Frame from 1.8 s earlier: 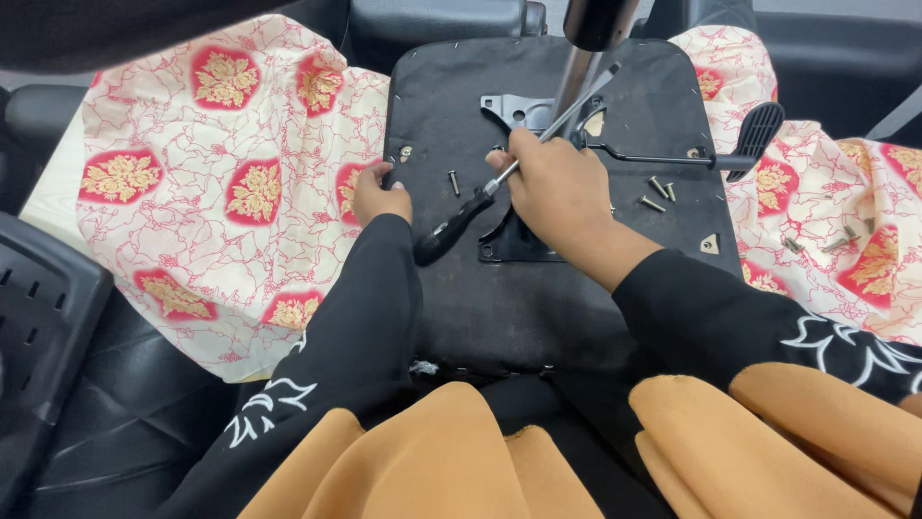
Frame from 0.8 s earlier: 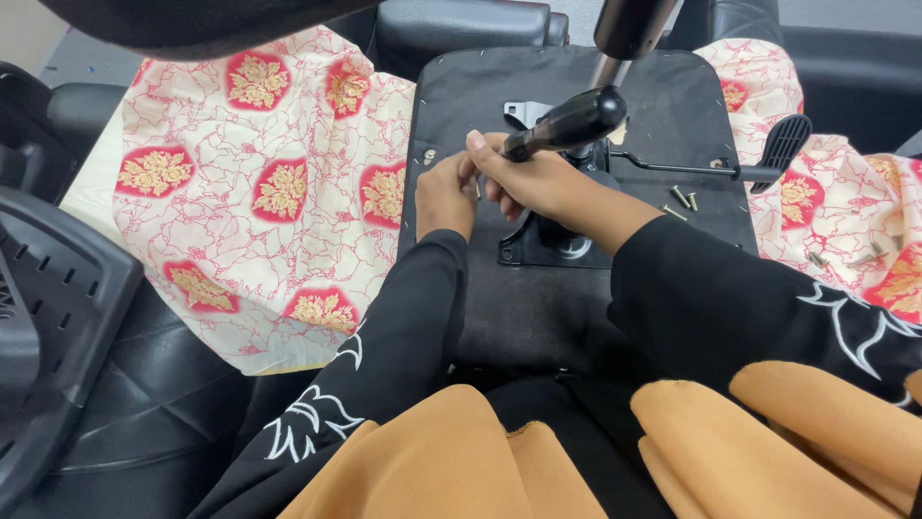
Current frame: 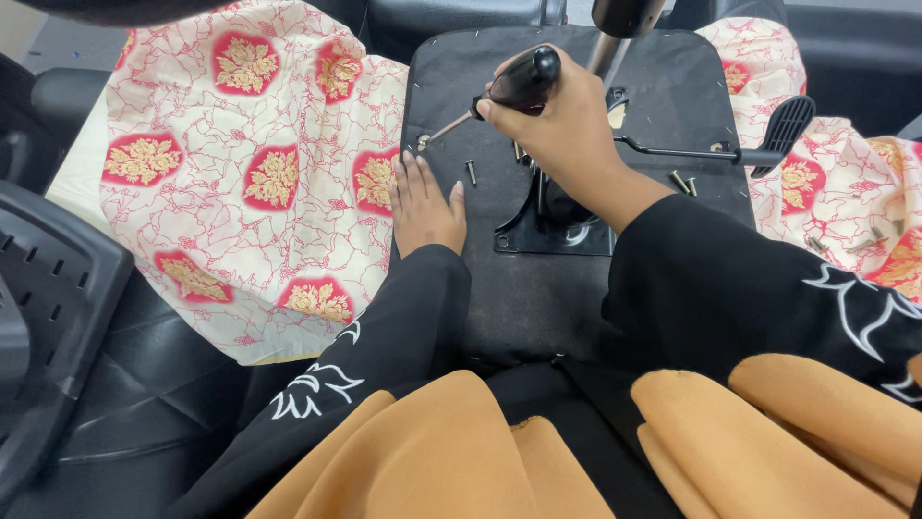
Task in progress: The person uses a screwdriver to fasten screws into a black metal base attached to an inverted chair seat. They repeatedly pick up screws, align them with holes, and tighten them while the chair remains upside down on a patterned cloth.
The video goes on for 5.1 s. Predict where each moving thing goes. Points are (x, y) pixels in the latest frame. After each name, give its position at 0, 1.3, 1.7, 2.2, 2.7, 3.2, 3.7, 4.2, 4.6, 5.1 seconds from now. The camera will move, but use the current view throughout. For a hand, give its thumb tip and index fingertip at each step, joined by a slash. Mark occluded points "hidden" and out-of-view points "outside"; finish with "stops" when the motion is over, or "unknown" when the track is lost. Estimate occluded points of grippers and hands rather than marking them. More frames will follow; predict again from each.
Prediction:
black-handled screwdriver: (484, 107) (435, 61) (431, 64) (429, 72) (433, 73) (420, 72) (428, 82) (452, 71) stops
left hand: (457, 184)/(415, 158) (419, 146)/(405, 111) (431, 105)/(432, 97) (439, 104)/(429, 95) (430, 110)/(417, 117) (426, 107)/(421, 103) (426, 112)/(421, 98) (403, 135)/(403, 122) (396, 138)/(398, 125) (431, 74)/(425, 34)
right hand: (482, 107)/(501, 80) (427, 44)/(448, 36) (395, 55)/(439, 35) (395, 43)/outside (419, 77)/(410, 13) (393, 94)/(432, 23) (420, 104)/(418, 77) (426, 77)/(453, 64) (425, 87)/(454, 70) (434, 98)/(436, 84)

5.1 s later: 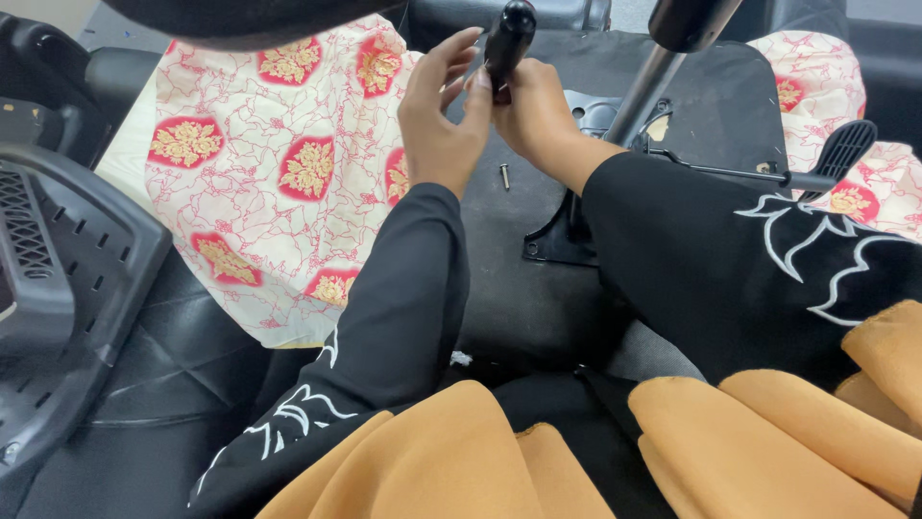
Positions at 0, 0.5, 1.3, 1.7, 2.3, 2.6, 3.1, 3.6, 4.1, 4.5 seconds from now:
black-handled screwdriver: (493, 79) (463, 76) (469, 79) (483, 92) (502, 85) (513, 106) (512, 109) (511, 99) (500, 98) (502, 90)
left hand: (473, 78)/(470, 38) (481, 80)/(456, 46) (485, 82)/(458, 34) (506, 89)/(478, 61) (432, 106)/(425, 88) (451, 174)/(449, 152) (490, 202)/(479, 172) stops
right hand: (473, 101)/(476, 87) (464, 102)/(463, 93) (472, 97)/(467, 99) (475, 101)/(470, 101) (478, 93)/(492, 72) (505, 88)/(525, 63) (522, 115)/(534, 80) (519, 98)/(530, 61) (507, 106)/(510, 65) (505, 96)/(514, 52)

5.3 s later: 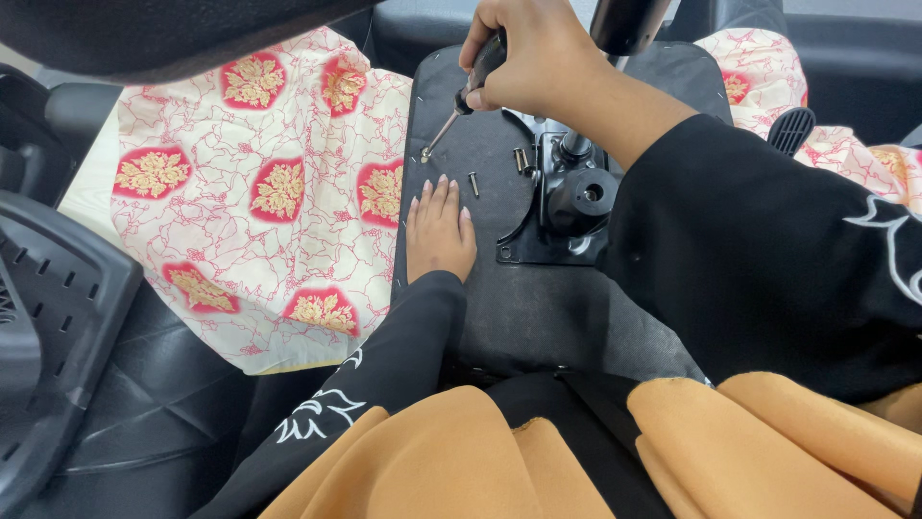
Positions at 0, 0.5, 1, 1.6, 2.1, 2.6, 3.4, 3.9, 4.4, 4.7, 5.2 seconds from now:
black-handled screwdriver: (465, 99) (463, 100) (463, 98) (474, 106) (461, 114) (455, 119) (452, 125) (458, 116) (443, 121) stops
right hand: (471, 100)/(474, 62) (471, 100)/(474, 61) (471, 97)/(473, 62) (479, 93)/(509, 61) (458, 112)/(479, 74) (445, 127)/(460, 90) (441, 118)/(464, 97) (456, 117)/(460, 85) (445, 115)/(450, 103) (443, 121)/(448, 110) (432, 119)/(444, 103)

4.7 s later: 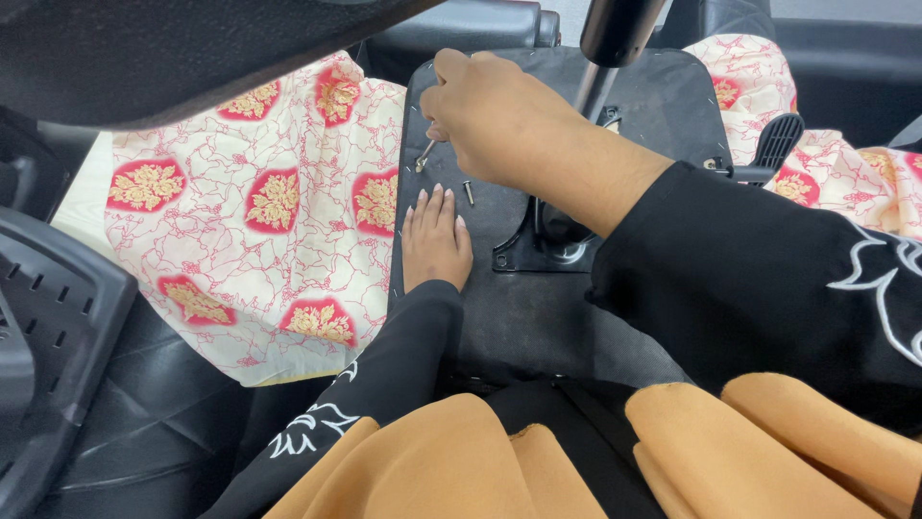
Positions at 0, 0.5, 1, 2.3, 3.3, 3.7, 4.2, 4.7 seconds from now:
right hand: (438, 131)/(442, 120) (426, 129)/(438, 112) (440, 128)/(440, 94) unknown

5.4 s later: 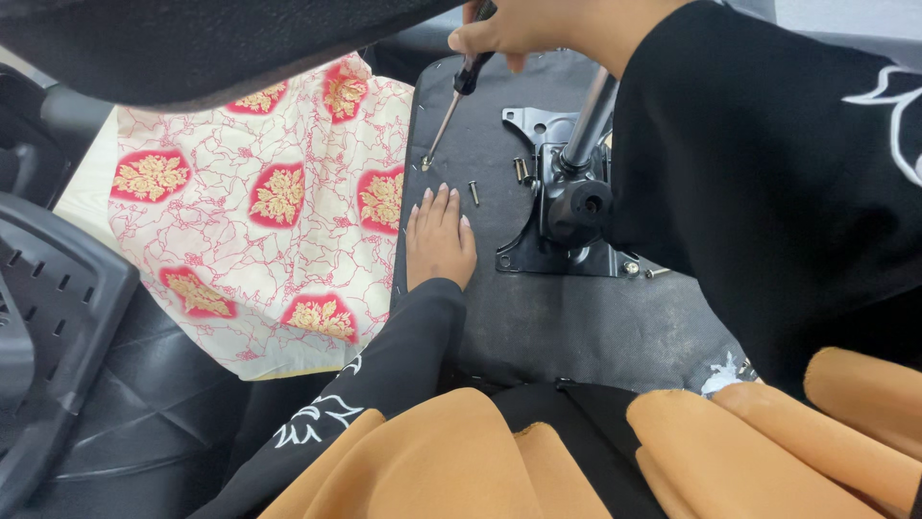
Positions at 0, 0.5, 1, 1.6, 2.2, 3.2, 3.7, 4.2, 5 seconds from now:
black-handled screwdriver: hidden hidden hidden hidden hidden (457, 78) (449, 82) (444, 81) (435, 83)

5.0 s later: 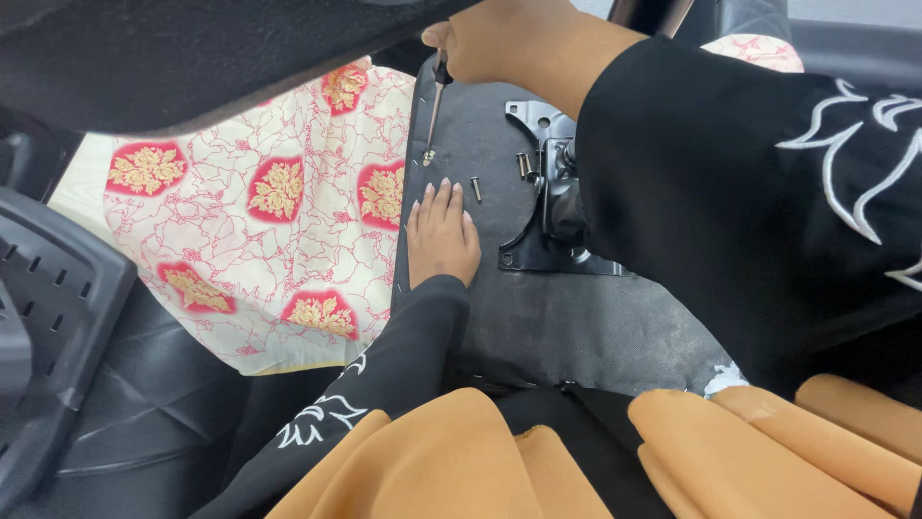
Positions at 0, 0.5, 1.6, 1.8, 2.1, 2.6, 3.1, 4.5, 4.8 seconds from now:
black-handled screwdriver: (441, 75) (443, 83) (450, 59) (448, 66) (451, 76) (453, 101) (528, 148) (553, 274) (551, 275)
metal screw: (477, 189) (477, 189) (477, 189) (477, 189) (477, 189) (477, 189) (477, 189) (416, 245) (416, 247)
left hand: (465, 217)/(455, 184) (465, 215)/(455, 183) (464, 216)/(455, 183) (464, 215)/(455, 183) (466, 214)/(457, 182) (464, 212)/(455, 180) (472, 204)/(456, 178) (411, 236)/(405, 233) (413, 243)/(410, 237)
right hand: (432, 72)/(464, 48) (445, 62)/(479, 38) (432, 79)/(471, 59) (440, 74)/(481, 55) (450, 67)/(494, 48) (468, 66)/(515, 48) (598, 139)/(592, 178) (567, 321)/(572, 296) (569, 323)/(574, 297)

